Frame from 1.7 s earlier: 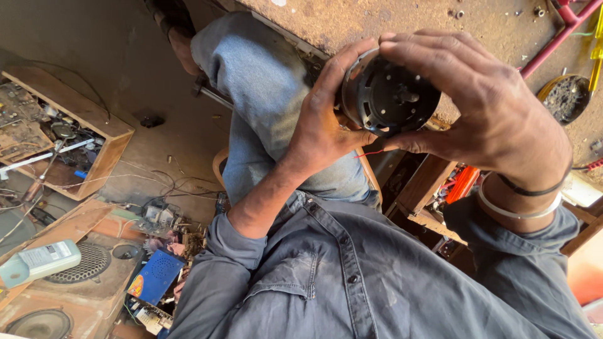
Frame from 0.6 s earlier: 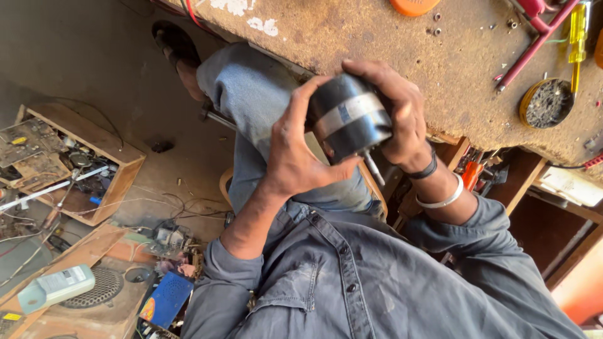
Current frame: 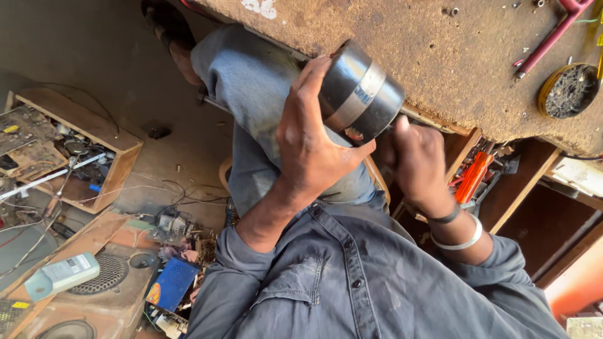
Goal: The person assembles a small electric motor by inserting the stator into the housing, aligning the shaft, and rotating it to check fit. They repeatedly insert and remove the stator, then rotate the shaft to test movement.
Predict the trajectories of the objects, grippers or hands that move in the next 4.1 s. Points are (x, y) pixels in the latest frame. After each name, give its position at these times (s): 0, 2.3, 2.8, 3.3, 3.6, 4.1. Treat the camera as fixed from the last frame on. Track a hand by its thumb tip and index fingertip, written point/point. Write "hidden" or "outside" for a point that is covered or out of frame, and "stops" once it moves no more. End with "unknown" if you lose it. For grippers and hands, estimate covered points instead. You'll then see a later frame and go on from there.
black cylindrical motor with silver band: (360, 94) (367, 58) (376, 46) (379, 44) (383, 51) (399, 48)
long thin brass bolt: hidden hidden (453, 60) (469, 66) (444, 76) (453, 64)
left hand: (371, 127)/(325, 64) (396, 93)/(330, 25) (405, 70)/(338, 13) (412, 72)/(340, 14) (426, 82)/(339, 13) (404, 69)/(361, 14)

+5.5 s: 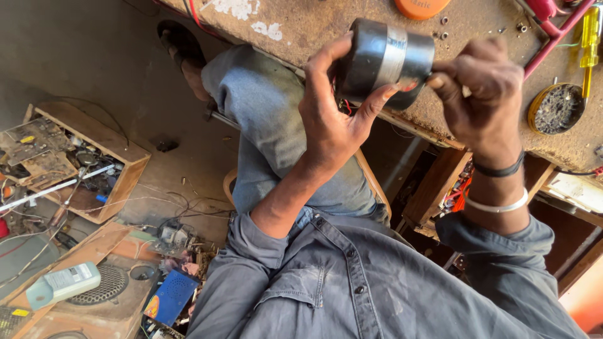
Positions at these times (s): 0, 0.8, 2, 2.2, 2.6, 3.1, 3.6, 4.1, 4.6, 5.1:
black cylindrical motor with silver band: (388, 62) (399, 63) (387, 52) (377, 70) (387, 71) (374, 70) (378, 60) stops
long thin brass bolt: (433, 73) (357, 51) hidden hidden hidden (413, 94) (421, 73) (425, 66) (430, 62) (431, 64)
small dark washer: hidden hidden hidden hidden hidden hidden (421, 76) (425, 69) (438, 63) (430, 64)
left hand: (393, 90)/(346, 42) (380, 82)/(355, 44) (350, 95)/(343, 95) (376, 118)/(363, 118) (394, 110)/(380, 6) (390, 99)/(348, 29) (396, 94)/(339, 17) (401, 101)/(342, 23) (407, 99)/(346, 20) (407, 101)/(345, 19)
right hand: (434, 80)/(439, 75) (455, 58)/(445, 77) (355, 115)/(441, 22) (363, 127)/(434, 14) (433, 101)/(439, 43) (449, 44)/(453, 42) (429, 80)/(434, 75) (432, 74)/(429, 66) (449, 40)/(455, 27) (486, 24)/(491, 23)

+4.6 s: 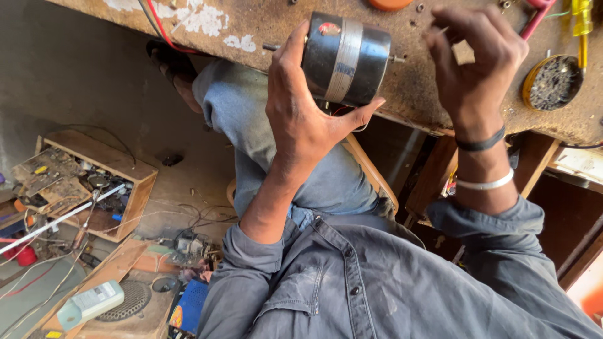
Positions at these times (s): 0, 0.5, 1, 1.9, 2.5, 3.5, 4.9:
small metal nut: (505, 5) hidden hidden (393, 62) (396, 60) (396, 59) (392, 57)
small dark washer: (404, 59) (397, 60) (392, 59) hidden hidden hidden hidden
right hand: (419, 30)/(423, 17) (461, 7)/(465, 5) (510, 23)/(520, 25) (404, 59)/(407, 53) (411, 56)/(396, 62) (429, 59)/(410, 45) (393, 53)/(403, 59)

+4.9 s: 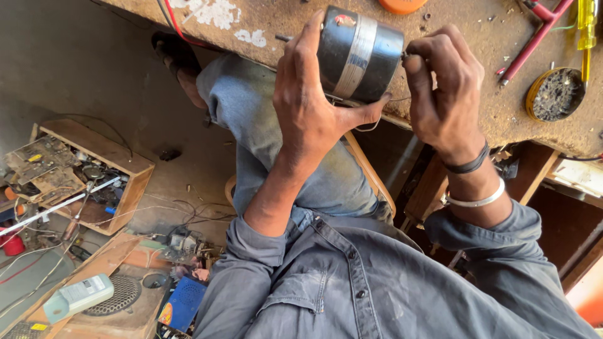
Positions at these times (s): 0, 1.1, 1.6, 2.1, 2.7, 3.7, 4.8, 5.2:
right hand: (409, 53)/(417, 61) (412, 65)/(422, 57) (415, 64)/(424, 59) (434, 50)/(421, 73) (426, 72)/(417, 57) (415, 72)/(422, 63) (423, 69)/(418, 54) (422, 76)/(421, 56)

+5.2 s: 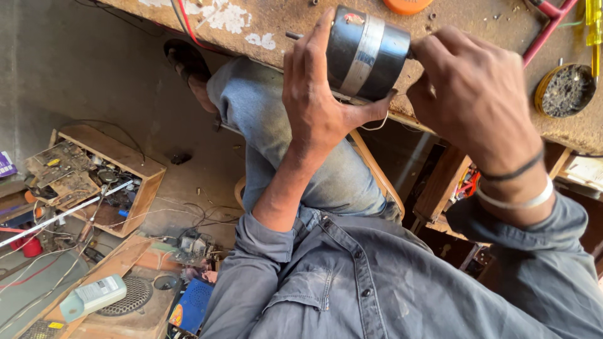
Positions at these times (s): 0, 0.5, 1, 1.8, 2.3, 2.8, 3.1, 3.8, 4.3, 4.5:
black cylindrical motor with silver band: (367, 55) (367, 56) (369, 56) (367, 55) (371, 56) (367, 55) (367, 55) (386, 76) (396, 97) (383, 92)
left hand: (399, 94)/(327, 17) (400, 93)/(328, 18) (402, 97)/(329, 17) (387, 94)/(324, 21) (387, 95)/(327, 21) (382, 88)/(326, 19) (382, 91)/(323, 23) (400, 121)/(406, 97) (361, 132)/(346, 64) (349, 147)/(321, 43)
right hand: (425, 71)/(424, 51) (432, 56)/(424, 48) (428, 66)/(435, 56) (408, 80)/(423, 67) (412, 68)/(418, 76) (409, 70)/(419, 71) (406, 73)/(410, 87) (434, 95)/(404, 78) (429, 115)/(401, 69) (434, 110)/(401, 82)

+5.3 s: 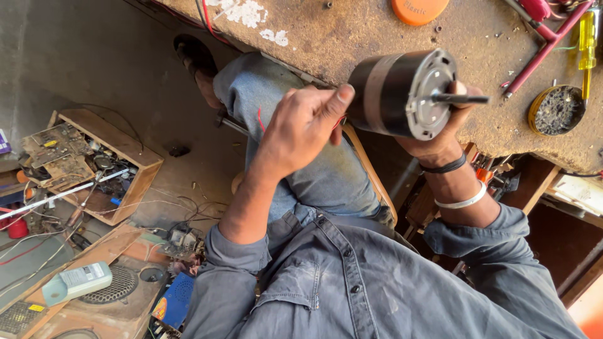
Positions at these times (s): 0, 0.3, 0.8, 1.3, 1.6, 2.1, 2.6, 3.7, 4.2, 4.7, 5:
black cylindrical motor with silver band: (401, 94) (383, 98) (344, 56) (350, 54) (350, 51) (352, 49) (356, 52) (382, 35) (357, 21) (352, 21) (350, 25)
long thin brass bolt: hidden hidden hidden hidden hidden hidden hidden hidden hidden (395, 41) (442, 32)
left hand: (352, 94)/(339, 119) (373, 127)/(353, 86) (366, 91)/(309, 35) (372, 89)/(309, 30) (372, 85)/(310, 28) (379, 81)/(315, 26) (386, 84)/(313, 30) (308, 12)/(302, 4) (324, 58)/(320, 55) (369, 73)/(361, 73) (358, 58)/(334, 17)
right hand: (465, 86)/(412, 67) (434, 105)/(388, 65) (425, 82)/(387, 119) (387, 89)/(386, 87) (388, 86)/(398, 82) (393, 74)/(392, 92) (394, 86)/(411, 63) (421, 76)/(427, 61) (399, 77)/(419, 39) (357, 94)/(371, 75) (432, 68)/(432, 57)

